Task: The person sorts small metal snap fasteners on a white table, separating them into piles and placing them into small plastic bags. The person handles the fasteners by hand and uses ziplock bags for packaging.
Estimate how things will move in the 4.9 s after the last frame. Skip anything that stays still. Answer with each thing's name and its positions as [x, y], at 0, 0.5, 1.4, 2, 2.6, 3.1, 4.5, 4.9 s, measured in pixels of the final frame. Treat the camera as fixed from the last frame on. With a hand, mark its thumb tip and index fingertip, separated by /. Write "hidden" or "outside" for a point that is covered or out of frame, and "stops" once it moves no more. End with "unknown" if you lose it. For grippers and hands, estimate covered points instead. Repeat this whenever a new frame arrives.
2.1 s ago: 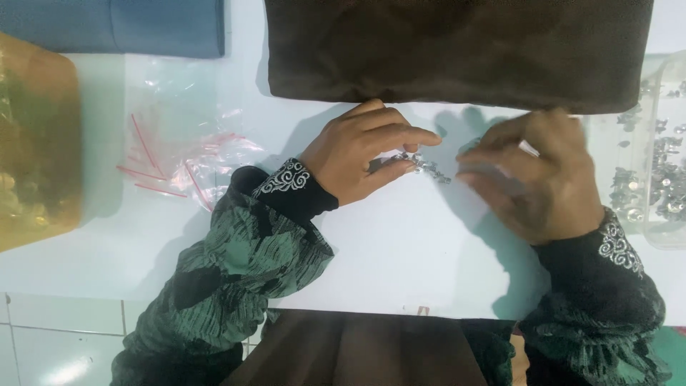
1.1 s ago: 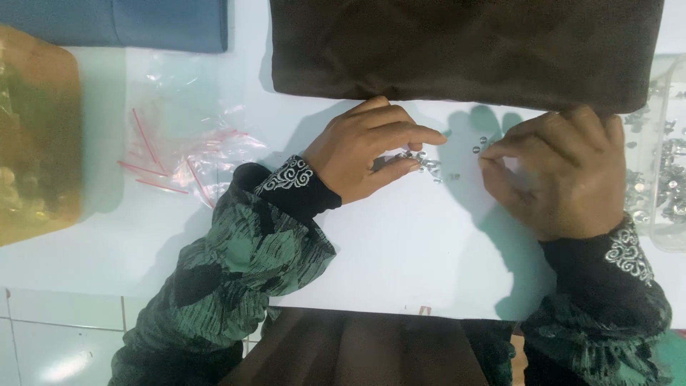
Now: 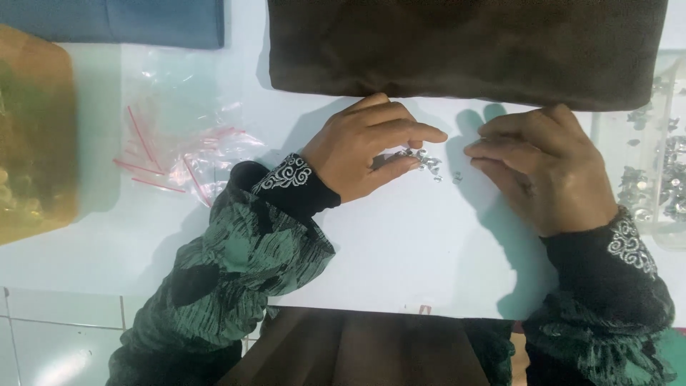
right hand: [474, 160]/[473, 149] [460, 180]/[466, 175] [473, 182]/[478, 181] [469, 182]/[461, 174] [496, 144]/[489, 143] [508, 139]/[482, 135] [444, 160]/[459, 157] [445, 168]/[456, 165]

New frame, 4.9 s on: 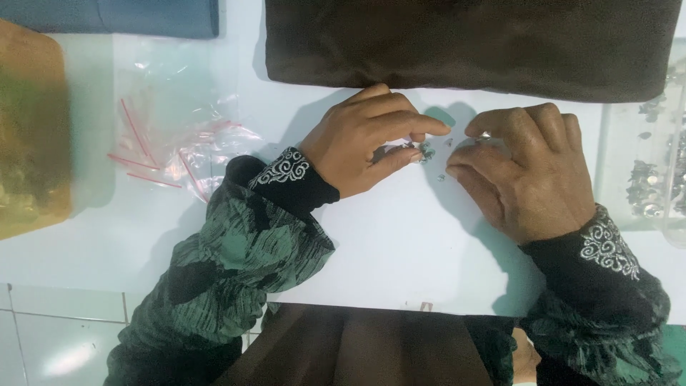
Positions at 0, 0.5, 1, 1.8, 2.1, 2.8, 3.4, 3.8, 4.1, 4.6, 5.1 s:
left hand: [420, 151]/[440, 131] [419, 149]/[440, 133] [420, 152]/[441, 132] [420, 149]/[439, 133] [420, 150]/[441, 133] [421, 151]/[440, 132] [423, 151]/[443, 132] [421, 139]/[445, 130] [416, 129]/[444, 123] [415, 166]/[416, 146] [416, 151]/[413, 153]
right hand: [451, 161]/[462, 158] [451, 172]/[463, 168] [447, 171]/[460, 170] [448, 137]/[457, 136] [457, 147]/[461, 153] [469, 159]/[472, 150] [456, 160]/[475, 161] [442, 183]/[444, 176] [459, 158]/[462, 154] [423, 161]/[427, 155] [429, 161]/[436, 155]

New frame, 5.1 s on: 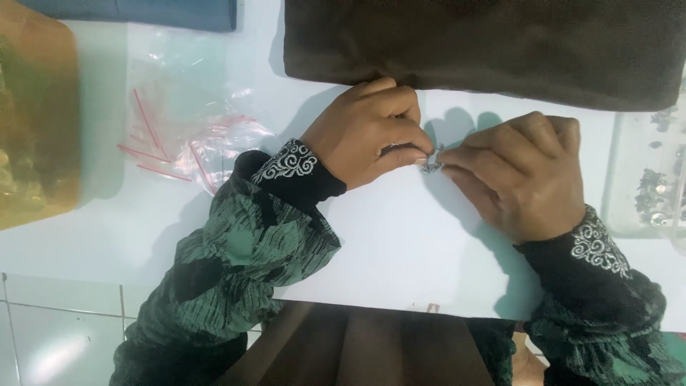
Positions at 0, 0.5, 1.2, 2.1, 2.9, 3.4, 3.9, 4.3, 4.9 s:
left hand: [428, 152]/[424, 153] [426, 161]/[423, 152] [427, 156]/[425, 150] [428, 149]/[428, 148] [429, 148]/[427, 148] [431, 149]/[430, 148] [421, 138]/[427, 138] [422, 152]/[420, 144] [425, 183]/[429, 149]
right hand: [440, 161]/[447, 156] [440, 166]/[447, 163] [471, 146]/[477, 148] [456, 174]/[459, 176] [454, 180]/[452, 180] [462, 162]/[458, 161] [454, 156]/[460, 156] [431, 175]/[431, 165] [432, 168]/[439, 165]

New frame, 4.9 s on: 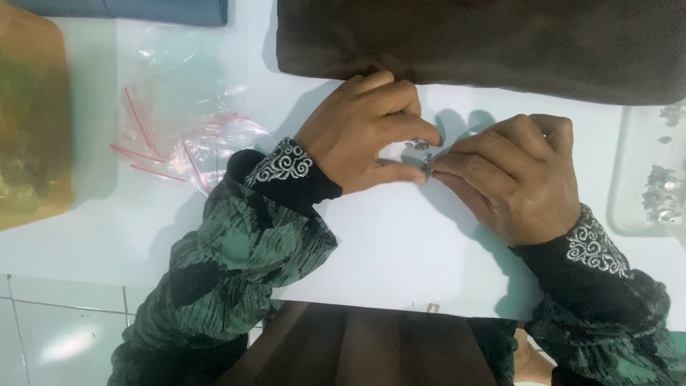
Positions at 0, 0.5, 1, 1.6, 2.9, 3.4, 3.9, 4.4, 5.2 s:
pile of small metal snap fasteners: [423, 153] [423, 157] [418, 150] [430, 156] [413, 145] stops
left hand: [424, 180]/[428, 145] [425, 168]/[420, 154] [413, 174]/[420, 139] [441, 161]/[443, 153] [411, 158]/[413, 138] [411, 158]/[408, 142] [405, 159]/[408, 134] [406, 154]/[404, 136] [406, 151]/[404, 134]
right hand: [431, 163]/[438, 161] [427, 164]/[444, 158] [460, 141]/[464, 135] [487, 159]/[510, 109] [426, 164]/[435, 144] [416, 153]/[434, 154] [425, 163]/[433, 156] [434, 153]/[444, 142] [449, 133]/[460, 139]

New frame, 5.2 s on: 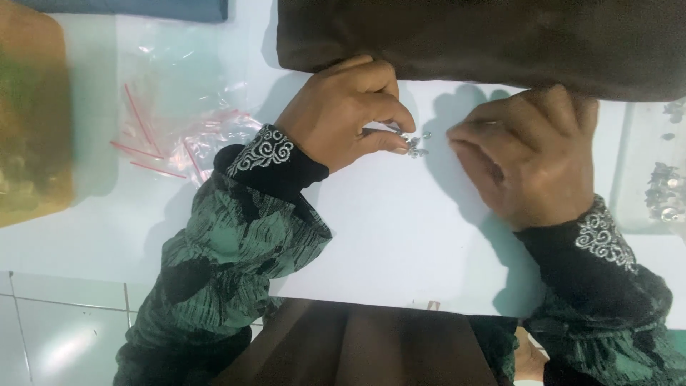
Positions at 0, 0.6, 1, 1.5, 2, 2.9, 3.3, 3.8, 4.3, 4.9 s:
pile of small metal snap fasteners: [414, 144] [416, 141] [415, 141] [417, 141] [438, 153] [442, 161] [452, 157] [456, 153] [454, 153] [441, 142]
left hand: [407, 148]/[405, 131] [409, 127]/[403, 135] [406, 144]/[405, 132] [414, 143]/[416, 131] [431, 147]/[443, 113] [446, 167]/[431, 154] [439, 139]/[430, 163] [432, 141]/[417, 173] [440, 154]/[416, 173] [433, 133]/[430, 130]
right hand: [450, 130]/[461, 136] [420, 151]/[429, 149] [415, 158]/[426, 154] [505, 115]/[497, 115] [498, 171]/[509, 107] [453, 157]/[463, 152] [458, 158]/[474, 160] [476, 166]/[488, 166] [497, 159]/[505, 141] [454, 156]/[466, 151]

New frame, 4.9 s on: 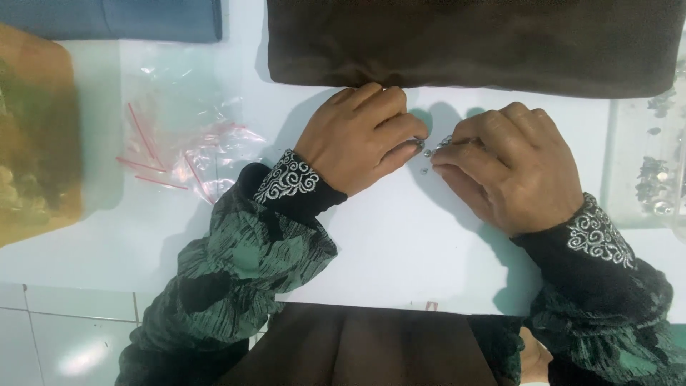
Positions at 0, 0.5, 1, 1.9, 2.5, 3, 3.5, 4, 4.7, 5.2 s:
pile of small metal snap fasteners: [421, 145] [420, 146] [419, 144] [432, 152] [436, 151] [438, 151] [433, 149] stops
group of round silver snap fasteners: [448, 142] [448, 142] [448, 142] [465, 142] [463, 144] [457, 138] [446, 137] [443, 138] stops
left hand: [414, 137]/[411, 134] [416, 140]/[411, 137] [413, 138]/[410, 137] [426, 167]/[412, 141] [423, 145]/[412, 141] [423, 144]/[422, 139] [416, 141]/[417, 141] stops
right hand: [435, 158]/[446, 152] [436, 169]/[440, 170] [437, 159]/[445, 160] [485, 158]/[471, 122] [484, 153]/[465, 128] [456, 154]/[456, 143] [441, 147]/[452, 143] [436, 146]/[448, 147] [433, 161]/[449, 166] [430, 151]/[444, 156]

